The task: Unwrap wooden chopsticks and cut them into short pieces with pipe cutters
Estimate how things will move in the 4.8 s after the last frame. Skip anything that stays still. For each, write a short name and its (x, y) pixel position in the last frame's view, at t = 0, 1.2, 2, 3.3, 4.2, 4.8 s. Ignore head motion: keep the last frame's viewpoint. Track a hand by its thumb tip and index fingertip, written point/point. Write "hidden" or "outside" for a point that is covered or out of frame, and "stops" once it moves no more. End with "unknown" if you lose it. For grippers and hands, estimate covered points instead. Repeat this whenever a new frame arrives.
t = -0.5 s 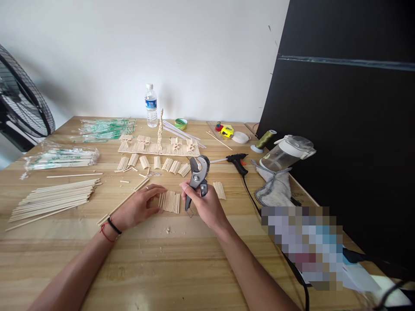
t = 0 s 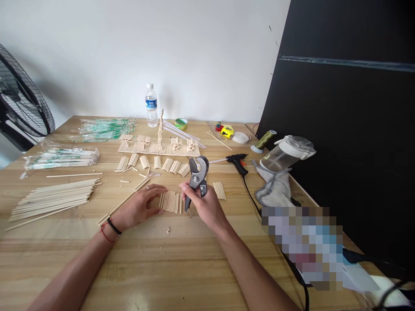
grey pipe cutter: (197, 177) (199, 176) (200, 177) (196, 186) (215, 176) (208, 177)
left hand: (162, 208)/(170, 192) (162, 206)/(171, 192) (162, 206)/(170, 196) (161, 205)/(167, 197) (88, 189)/(89, 192) (49, 214)/(54, 221)
right hand: (182, 184)/(184, 197) (183, 183)/(185, 196) (187, 179)/(184, 193) (178, 191)/(177, 201) (198, 178)/(203, 194) (193, 178)/(200, 200)

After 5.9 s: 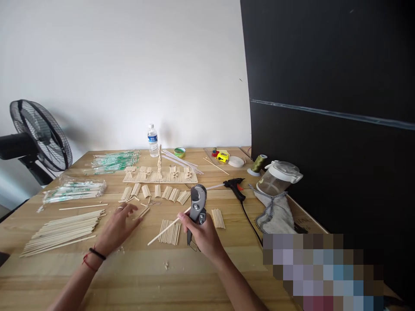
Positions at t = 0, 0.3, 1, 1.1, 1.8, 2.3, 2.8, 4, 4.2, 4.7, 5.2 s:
grey pipe cutter: (197, 208) (206, 204) (209, 203) (209, 203) (209, 206) (201, 222) (176, 233) (177, 224) (165, 235) (161, 241) (158, 244)
wooden chopstick measuring jig: (135, 221) (135, 227) (134, 248) (134, 249) (135, 251) (122, 247) (133, 252) (127, 239) (124, 244) stops
wooden chopstick: (171, 225) (176, 218) (182, 217) (181, 217) (181, 217) (172, 204) (191, 218) (177, 211) (165, 219) (158, 222) (157, 224)
left hand: (143, 216)/(140, 213) (146, 221)/(144, 225) (158, 239)/(160, 236) (158, 240)/(161, 237) (160, 237)/(162, 242) (147, 225)/(147, 231) (154, 233)/(156, 240) (144, 216)/(144, 214) (141, 218)/(148, 208) (154, 224)/(154, 234) (154, 226)/(150, 240)
right hand: (179, 212)/(184, 227) (187, 206)/(187, 214) (188, 207)/(190, 211) (188, 207)/(188, 212) (187, 209)/(187, 218) (187, 214)/(183, 211) (179, 223)/(172, 216) (179, 226)/(180, 231) (174, 239)/(173, 237) (170, 247)/(168, 243) (169, 247)/(169, 247)

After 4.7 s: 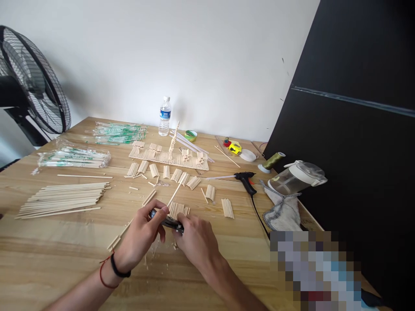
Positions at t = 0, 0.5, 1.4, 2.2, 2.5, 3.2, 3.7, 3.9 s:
wooden chopstick: (169, 204) (168, 206) (171, 204) (172, 204) (172, 204) (170, 203) (174, 203) (165, 195)
left hand: (170, 206)/(167, 216) (170, 208)/(163, 222) (172, 209)/(168, 221) (177, 220)/(171, 225) (178, 220)/(173, 225) (172, 211)/(170, 226) (175, 212)/(174, 228) (166, 203)/(165, 218)
right hand: (177, 229)/(175, 225) (176, 228)/(176, 228) (176, 225)/(175, 226) (183, 221)/(178, 219) (180, 221)/(178, 223) (178, 221)/(176, 223) (178, 213)/(180, 220) (177, 213)/(176, 210)

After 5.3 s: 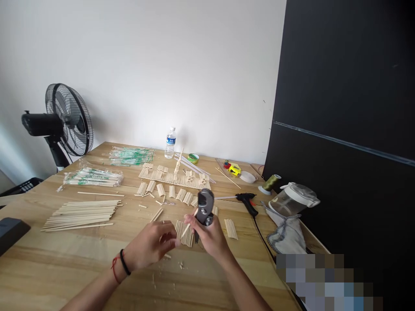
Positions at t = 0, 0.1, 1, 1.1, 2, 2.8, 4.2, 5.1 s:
grey pipe cutter: (204, 213) (217, 209) (229, 213) (229, 211) (228, 212) (223, 213) (218, 215) (219, 222)
wooden chopstick measuring jig: (149, 224) (149, 224) (149, 224) (149, 224) (149, 224) (157, 226) (183, 238) (173, 244)
wooden chopstick: (189, 224) (201, 220) (213, 224) (214, 223) (213, 223) (211, 227) (200, 226) (198, 225)
short chopstick piece: (167, 256) (167, 255) (174, 224) (176, 224) (175, 229) (174, 230) hidden hidden
left hand: (177, 241)/(170, 247) (167, 252)/(165, 249) (174, 226)/(174, 224) (175, 228)/(175, 224) (174, 238)/(182, 218) (159, 217)/(152, 217) (192, 239)/(197, 235) (191, 238)/(182, 258)
right hand: (187, 214)/(187, 224) (199, 211)/(198, 220) (212, 211)/(210, 221) (212, 211)/(211, 221) (211, 211)/(209, 222) (208, 213)/(207, 225) (201, 220)/(199, 222) (204, 222)/(199, 227)

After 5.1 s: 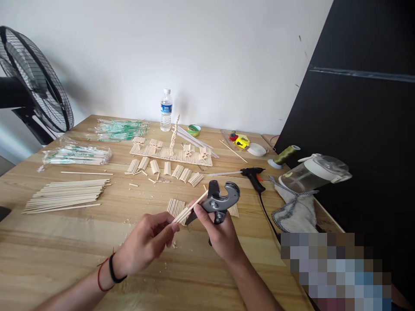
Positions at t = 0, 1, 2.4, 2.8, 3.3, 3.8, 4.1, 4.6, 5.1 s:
grey pipe cutter: (216, 204) (196, 218) (174, 224) (171, 223) (173, 222) (195, 220) (204, 213) (208, 209) (209, 207)
wooden chopstick measuring jig: (149, 239) (144, 238) (125, 223) stops
wooden chopstick: (191, 207) (198, 212) (170, 206) (169, 203) (165, 198) (171, 203) (176, 213) (180, 220) (182, 219)
left hand: (181, 223)/(171, 242) (173, 226)/(174, 236) (167, 205)/(173, 208) (172, 206)/(168, 224) (168, 201)/(166, 217) (173, 208)/(166, 227) (181, 217)/(176, 234) (184, 230)/(178, 233) (171, 215)/(180, 205)
right hand: (197, 204)/(191, 209) (199, 211)/(191, 202) (182, 227)/(180, 220) (183, 226)/(180, 222) (188, 222)/(183, 219) (178, 222)/(175, 224) (180, 217)/(176, 220) (183, 214)/(181, 218) (185, 214)/(184, 219)

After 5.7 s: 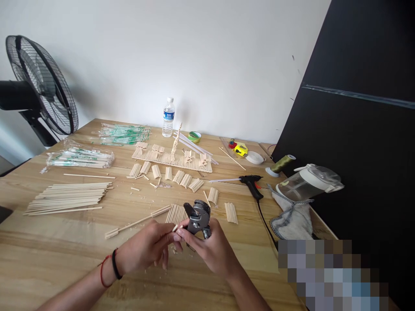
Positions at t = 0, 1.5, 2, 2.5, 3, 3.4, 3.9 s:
grey pipe cutter: (197, 219) (203, 209) (205, 208) (205, 203) (202, 204) (200, 208) (199, 208)
wooden chopstick: (177, 227) (181, 239) (186, 235) (196, 223) (192, 222) stops
short chopstick piece: (174, 231) (179, 242) (176, 232) (159, 210) (161, 215) (163, 213) (166, 213)
left hand: (184, 233)/(179, 251) (178, 254)/(191, 224) (175, 245)/(183, 218) (154, 220)/(162, 201) (157, 223)/(170, 202) stops
right hand: (178, 228)/(179, 235) (185, 223)/(186, 227) (187, 220)/(191, 227) (197, 213)/(203, 224) (197, 212)/(198, 219) (192, 218)/(193, 221) (192, 218)/(197, 225)

